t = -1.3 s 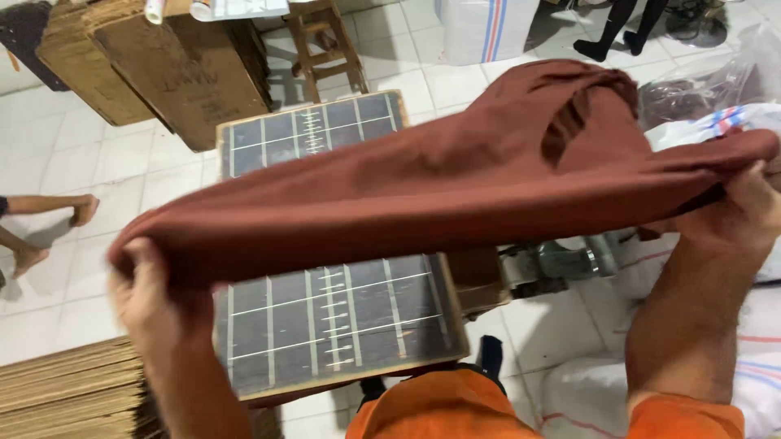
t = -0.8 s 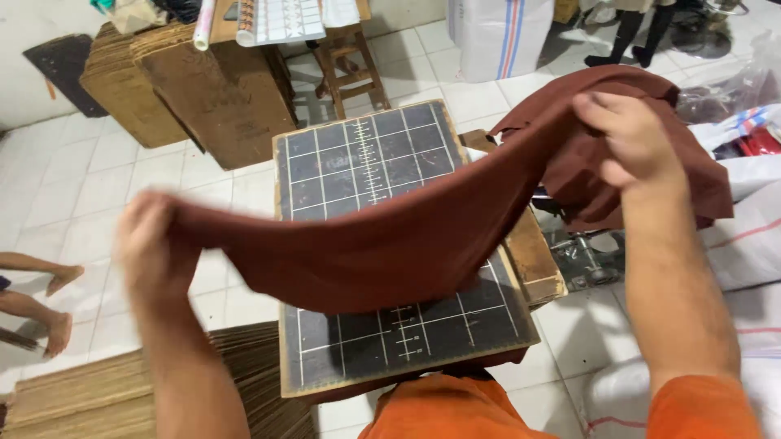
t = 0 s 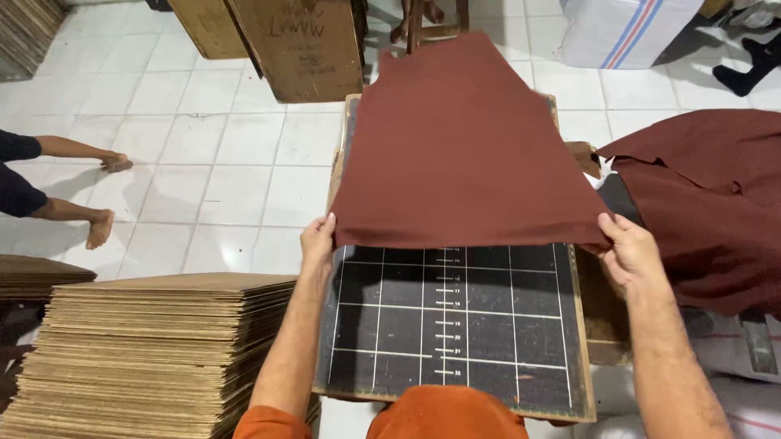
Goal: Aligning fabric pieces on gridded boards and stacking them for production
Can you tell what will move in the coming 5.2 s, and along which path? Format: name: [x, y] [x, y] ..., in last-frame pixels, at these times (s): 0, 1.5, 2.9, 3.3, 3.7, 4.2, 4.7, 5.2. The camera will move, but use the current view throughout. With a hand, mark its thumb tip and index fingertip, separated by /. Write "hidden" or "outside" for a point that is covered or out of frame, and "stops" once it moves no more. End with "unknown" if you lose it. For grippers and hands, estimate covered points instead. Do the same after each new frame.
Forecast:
maroon shirt fabric panel: [454, 152] [452, 194] [449, 248] [449, 253] [447, 253] [446, 259] [448, 259] [447, 253]
left hand: [333, 213]/[334, 216] [333, 293]/[335, 274] [315, 374]/[302, 356] [312, 389]/[298, 370] [312, 388]/[297, 372] [315, 395]/[301, 378] [317, 395]/[302, 377] [393, 342]/[373, 317]
right hand: [600, 215]/[597, 208] [571, 310]/[562, 285] [575, 412]/[601, 392] [572, 426]/[594, 407] [574, 427]/[596, 411] [576, 437]/[587, 421] [573, 436]/[586, 421] [633, 348]/[627, 350]

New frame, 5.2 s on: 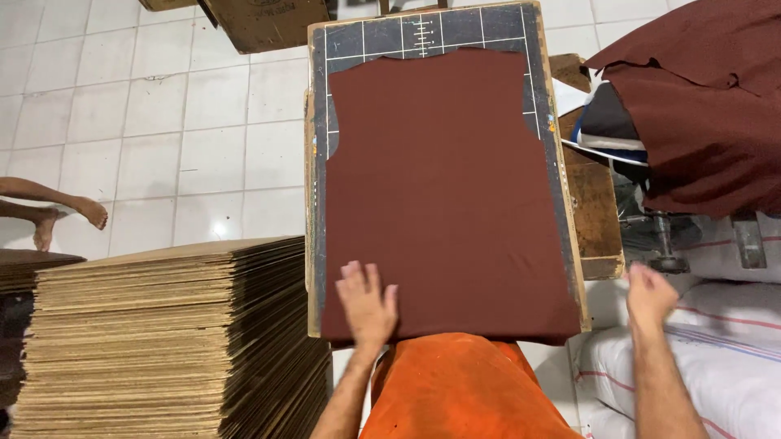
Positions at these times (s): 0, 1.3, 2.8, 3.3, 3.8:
maroon shirt fabric panel: [439, 195] [448, 182] [461, 192] stops
black gridded board with brown back: [171, 251] [171, 251] [159, 231] [173, 222] [71, 141]
left hand: [394, 288]/[371, 266] [445, 275]/[437, 249] [202, 217]/[142, 219] [183, 223]/[177, 219] [95, 300]/[75, 281]
right hand: [630, 266]/[624, 269] [471, 100]/[494, 70] [350, 362]/[352, 327] [402, 347]/[417, 322] [402, 335]/[401, 313]

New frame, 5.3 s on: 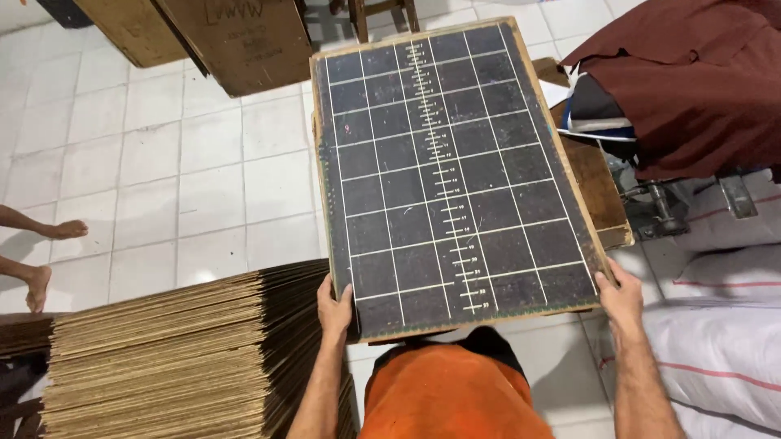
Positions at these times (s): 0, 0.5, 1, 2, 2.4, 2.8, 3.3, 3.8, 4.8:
black gridded board with brown back: [445, 177] [445, 165] [447, 162] [448, 152] [453, 163] stops
maroon shirt fabric panel: [689, 79] [689, 79] [689, 79] [689, 79] [689, 79] outside outside outside outside
left hand: [349, 288]/[331, 274] [352, 282]/[336, 270] [342, 265]/[339, 272] [358, 256]/[342, 249] [515, 276]/[484, 256] [545, 282]/[519, 259] [703, 184]/[686, 199] [711, 191]/[721, 197] [777, 246]/[752, 206]
right hand: [599, 275]/[606, 257] [593, 269]/[605, 256] [604, 234]/[601, 258] [605, 231]/[594, 257] [673, 180]/[681, 184] [661, 173]/[662, 179] [728, 192]/[730, 204] [758, 204]/[763, 195] outside

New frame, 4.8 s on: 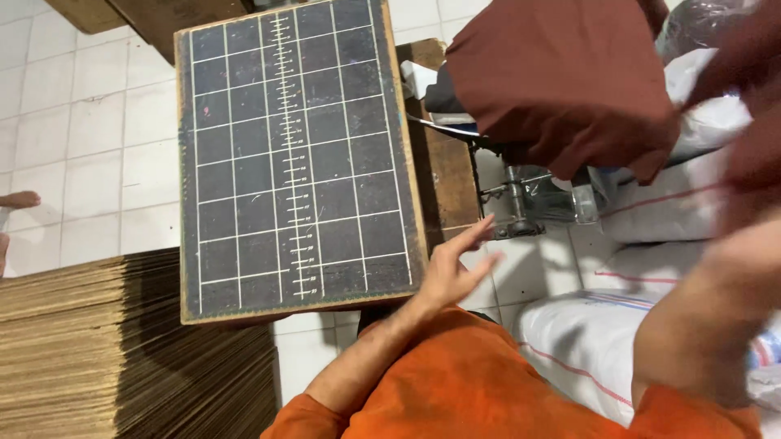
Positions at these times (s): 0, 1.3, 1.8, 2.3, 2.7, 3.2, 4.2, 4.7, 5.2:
maroon shirt fabric panel: [744, 110] outside [107, 242] [103, 86] [215, 65] outside [262, 103] [258, 128] [260, 136]
left hand: [498, 260]/[489, 219] outside outside outside [145, 159]/[164, 156] [64, 33]/[73, 36] [199, 217]/[199, 203] [202, 250]/[201, 237] [203, 265]/[200, 249]

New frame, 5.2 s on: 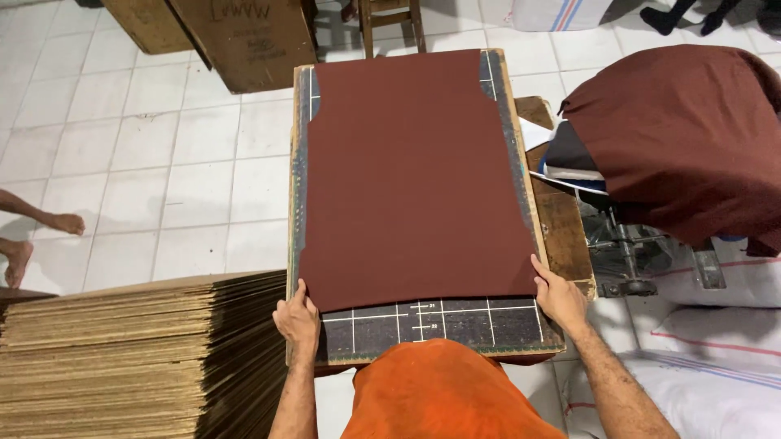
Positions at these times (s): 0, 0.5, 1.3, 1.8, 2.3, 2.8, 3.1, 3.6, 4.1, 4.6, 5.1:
maroon shirt fabric panel: [409, 177] [411, 178] [410, 181] [411, 179] [412, 179] [412, 178] [412, 178] [416, 191] [419, 211] [419, 224] [421, 228]
left hand: [303, 298]/[302, 281] [305, 296]/[301, 280] [304, 297]/[300, 280] [304, 297]/[298, 281] [304, 297]/[299, 281] [304, 298]/[298, 281] [303, 298]/[302, 281] [307, 327]/[307, 308] [306, 359]/[304, 338] [303, 376]/[287, 357] [305, 385]/[289, 368]
right hand: [539, 280]/[532, 258] [540, 280]/[534, 256] [540, 282]/[534, 257] [541, 281]/[536, 257] [542, 281]/[536, 257] [541, 281]/[535, 258] [541, 282]/[538, 256] [546, 311]/[561, 284] [552, 346]/[565, 320] [551, 367]/[566, 346] [552, 375]/[566, 356]

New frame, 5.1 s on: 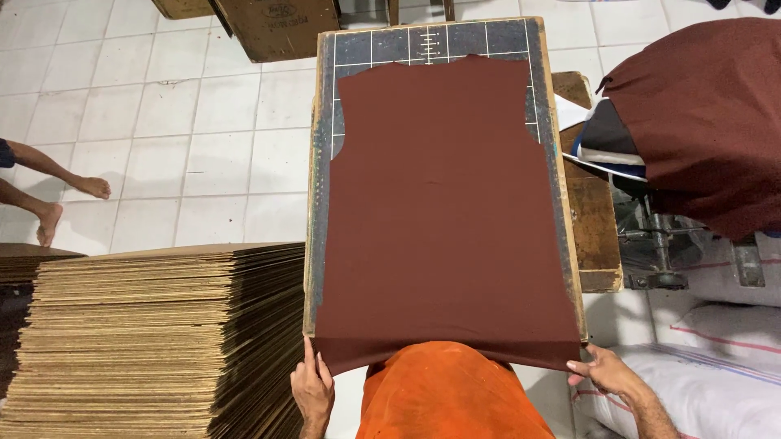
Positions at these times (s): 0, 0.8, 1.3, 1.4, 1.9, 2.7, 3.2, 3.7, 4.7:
maroon shirt fabric panel: [442, 207] [444, 200] [438, 196] [439, 193] [446, 193] [441, 195] [441, 184] [444, 195] [444, 195]
left hand: [320, 356]/[305, 339] [329, 327]/[311, 315] [394, 283]/[373, 258] [390, 269]/[367, 244] [382, 247]/[354, 223] [349, 84]/[340, 86] [352, 83]/[334, 71] [401, 238]/[381, 210] [291, 263]/[274, 239]
right hand: [568, 363]/[584, 345] [606, 318]/[622, 306] [519, 261]/[534, 240] [509, 258]/[523, 234] [511, 254]/[520, 231] [521, 78]/[532, 76] [521, 64]/[539, 55] [465, 233]/[480, 203] [377, 319]/[393, 283]

